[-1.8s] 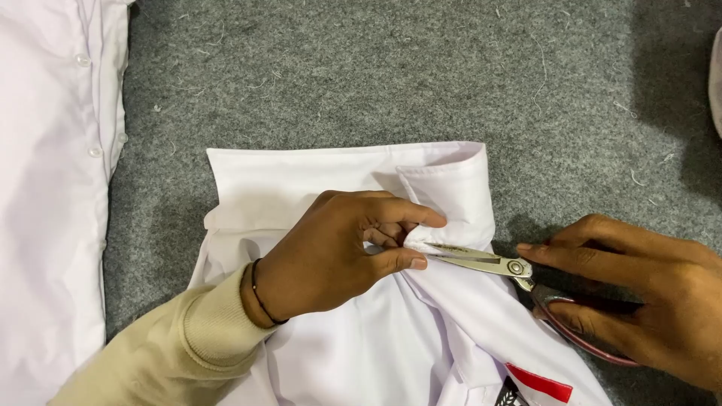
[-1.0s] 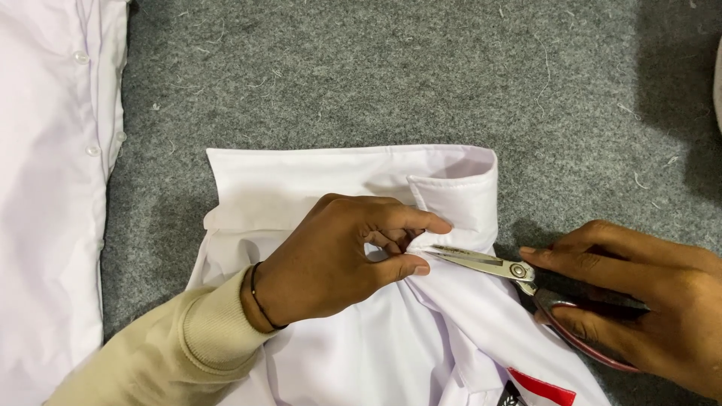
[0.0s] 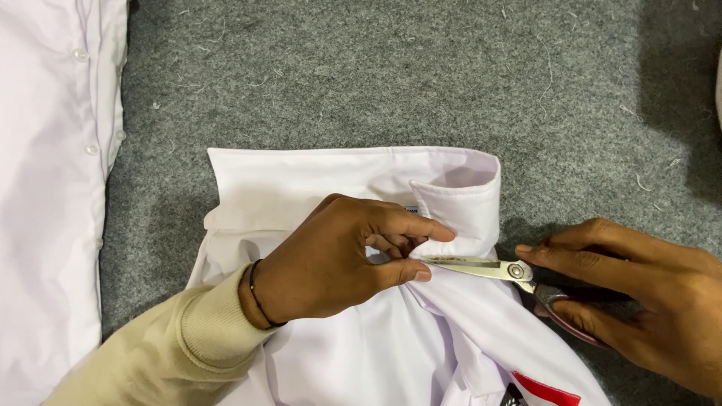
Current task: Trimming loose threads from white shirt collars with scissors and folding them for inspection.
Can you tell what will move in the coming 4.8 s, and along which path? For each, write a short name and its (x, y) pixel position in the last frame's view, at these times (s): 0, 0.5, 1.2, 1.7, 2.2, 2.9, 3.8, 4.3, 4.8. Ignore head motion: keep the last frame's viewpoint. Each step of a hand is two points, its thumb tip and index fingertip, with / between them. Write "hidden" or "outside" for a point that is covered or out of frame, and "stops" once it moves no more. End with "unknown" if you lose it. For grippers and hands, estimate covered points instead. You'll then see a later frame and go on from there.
red-handled scissors: (527, 279) (540, 278) (522, 295) (511, 303) (508, 306) (502, 302) (494, 300) (490, 293) (486, 291)
white collared shirt with badge: (381, 308) (382, 308) (383, 311) (387, 318) (387, 321) (389, 323) (390, 322) (383, 314) (383, 317)
left hand: (426, 275)/(449, 236) (429, 276)/(447, 233) (433, 269)/(448, 228) (433, 272)/(449, 231) (432, 274)/(452, 236) (435, 272)/(451, 231) (422, 260)/(451, 228) (422, 253)/(448, 221) (413, 249)/(450, 215)
right hand: (553, 304)/(523, 250) (565, 301)/(538, 246) (543, 330)/(521, 270) (523, 330)/(512, 274) (525, 337)/(512, 280) (514, 330)/(510, 272) (507, 340)/(500, 275) (505, 334)/(496, 267) (495, 321)/(492, 271)

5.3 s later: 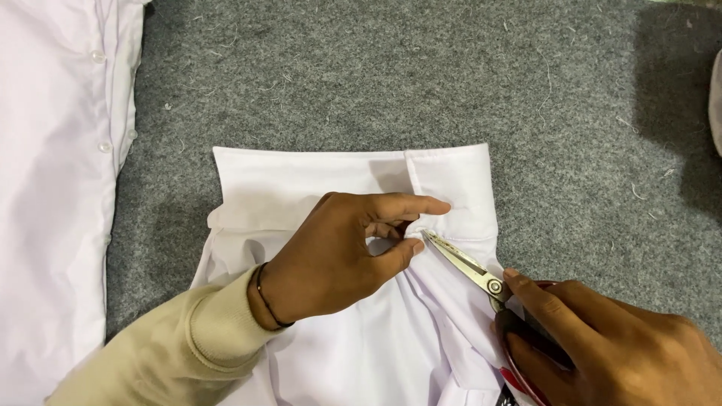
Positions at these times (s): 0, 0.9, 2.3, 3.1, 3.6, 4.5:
red-handled scissors: (500, 295) (513, 305) (517, 305) (520, 308) (519, 311) (512, 311)
left hand: (417, 247)/(448, 210) (422, 254)/(436, 211) (424, 259)/(439, 213) (425, 258)/(439, 214) (426, 260)/(441, 216) (424, 265)/(441, 217)
right hand: (512, 321)/(505, 271) (521, 324)/(518, 278) (523, 323)/(523, 278) (530, 318)/(525, 284) (526, 325)/(526, 292) (522, 332)/(518, 283)

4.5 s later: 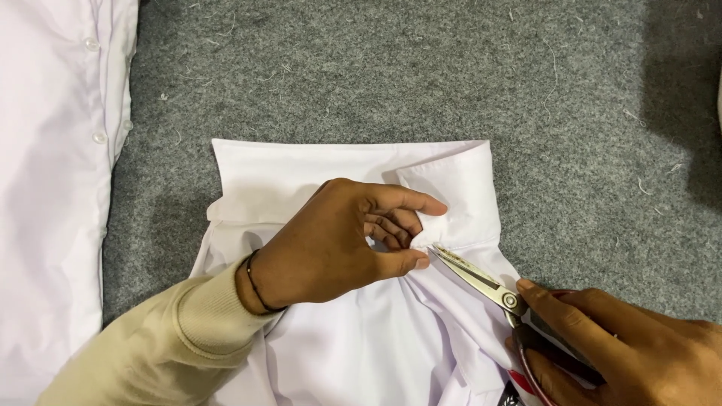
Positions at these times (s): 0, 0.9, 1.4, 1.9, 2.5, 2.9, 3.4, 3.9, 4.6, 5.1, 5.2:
red-handled scissors: (516, 309) (528, 308) (598, 193) (613, 181) (532, 246) (529, 255) (563, 219) (555, 235) (618, 173) (641, 219) (641, 219)
white collared shirt with badge: (380, 302) (379, 304) (378, 306) (375, 311) (379, 321) (372, 316) (372, 313) (371, 309) (364, 304) (363, 307) (359, 310)
left hand: (426, 263)/(444, 214) (422, 272)/(448, 224) (424, 265)/(451, 217) (408, 260)/(461, 173) (424, 287)/(450, 155) (416, 274)/(389, 110) (424, 265)/(438, 229) (422, 266)/(432, 230) (411, 268)/(454, 170) (406, 262)/(453, 177) (403, 268)/(457, 196)
right hand: (525, 331)/(522, 281) (558, 336)/(526, 285) (609, 230)/(612, 174) (611, 211)/(629, 168) (548, 270)/(549, 227) (543, 270)/(545, 221) (564, 232)/(577, 190) (557, 251)/(572, 202) (599, 207)/(627, 150) (570, 201)/(577, 118) (463, 255)/(447, 175)

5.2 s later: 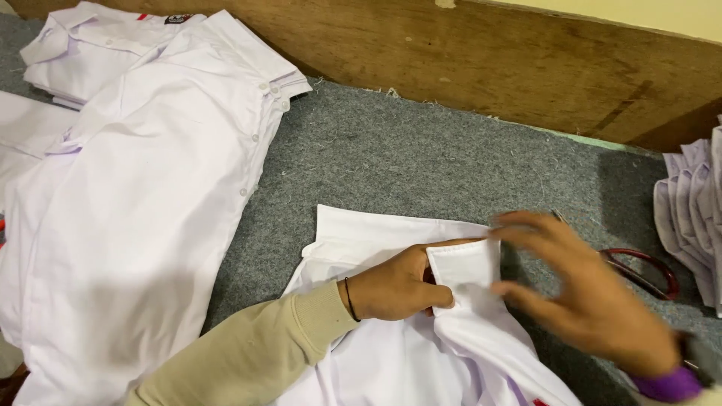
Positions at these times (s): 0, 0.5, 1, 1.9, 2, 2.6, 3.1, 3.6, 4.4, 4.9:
white collared shirt with badge: (415, 336) (415, 338) (401, 328) (439, 320) (447, 318) (452, 322) (453, 321) (450, 312) (440, 323) (440, 323)
left hand: (451, 305)/(488, 259) (466, 311)/(481, 283) (398, 197)/(412, 181) (335, 214)/(325, 215) (343, 208)/(334, 209) (325, 284)/(357, 234) (338, 236)/(388, 189) (366, 214)/(369, 195) (453, 256)/(459, 216) (407, 225)/(407, 183)
right hand: (496, 293)/(485, 241) (630, 169)/(587, 193) (484, 303)/(498, 254) (600, 246)/(595, 214) (611, 236)/(606, 210) (604, 223)/(606, 201) (601, 230)/(592, 206) (605, 253)/(605, 254) (459, 267)/(477, 216) (513, 264)/(563, 230)

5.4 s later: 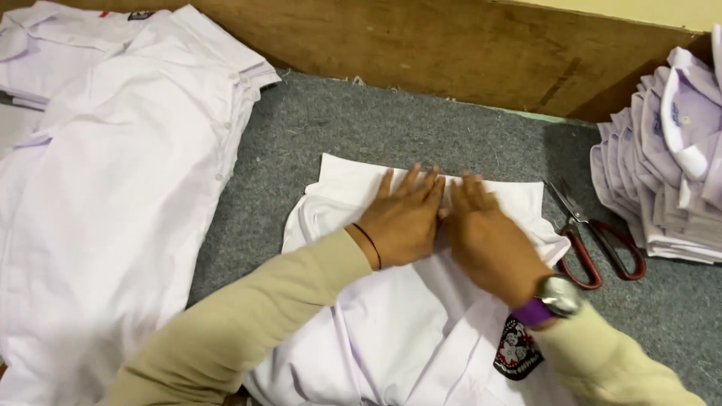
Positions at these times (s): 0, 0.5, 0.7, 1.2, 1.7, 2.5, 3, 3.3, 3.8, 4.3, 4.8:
red-handled scissors: (583, 222) (583, 222) (583, 222) (583, 222) (583, 222) (580, 225) (497, 143) (381, 176) (390, 180) stops
left hand: (435, 223)/(443, 179) (395, 201)/(397, 174) (388, 197)/(385, 162) (390, 200)/(384, 160) (385, 201)/(380, 162) (301, 181)/(310, 188) (298, 197)/(301, 189) (296, 186)/(297, 193) (296, 141)/(297, 147) (346, 69)/(354, 62) (307, 169)/(303, 183)
right hand: (439, 227)/(444, 191) (464, 222)/(495, 200) (480, 230)/(516, 200) (497, 191)/(496, 167) (463, 225)/(485, 192) (576, 245)/(590, 220) (481, 183)/(497, 145) (394, 203)/(397, 168) (398, 203)/(404, 168) stops

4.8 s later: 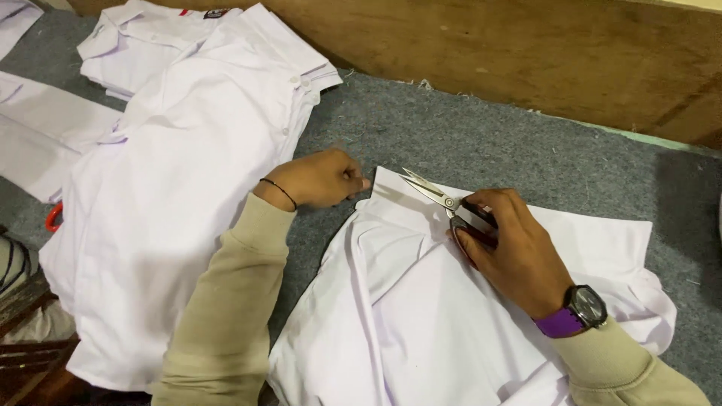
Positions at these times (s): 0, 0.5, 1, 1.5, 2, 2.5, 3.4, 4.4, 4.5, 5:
red-handled scissors: (453, 206) (434, 221) (441, 226) (442, 227) (485, 205) (531, 175) (617, 174) stops
white collared shirt with badge: (460, 304) (460, 294) (463, 296) (462, 297) (456, 296) (457, 302) (461, 310) (464, 315) stops
left hand: (361, 183)/(355, 196) (369, 217)/(373, 195) (379, 231)/(372, 191) (379, 229)/(381, 189) (387, 190)/(385, 142) (399, 213)/(398, 129) (394, 217)/(411, 194) (387, 212)/(402, 179) (384, 209)/(397, 178) (383, 201)/(387, 191)
right hand: (462, 232)/(472, 198) (448, 247)/(455, 212) (451, 250)/(459, 217) (455, 249)/(462, 220) (482, 230)/(505, 197) (515, 196)/(544, 171) (656, 197)/(648, 167) (653, 290)/(643, 255) (664, 291)/(658, 249) (665, 276)/(661, 256)

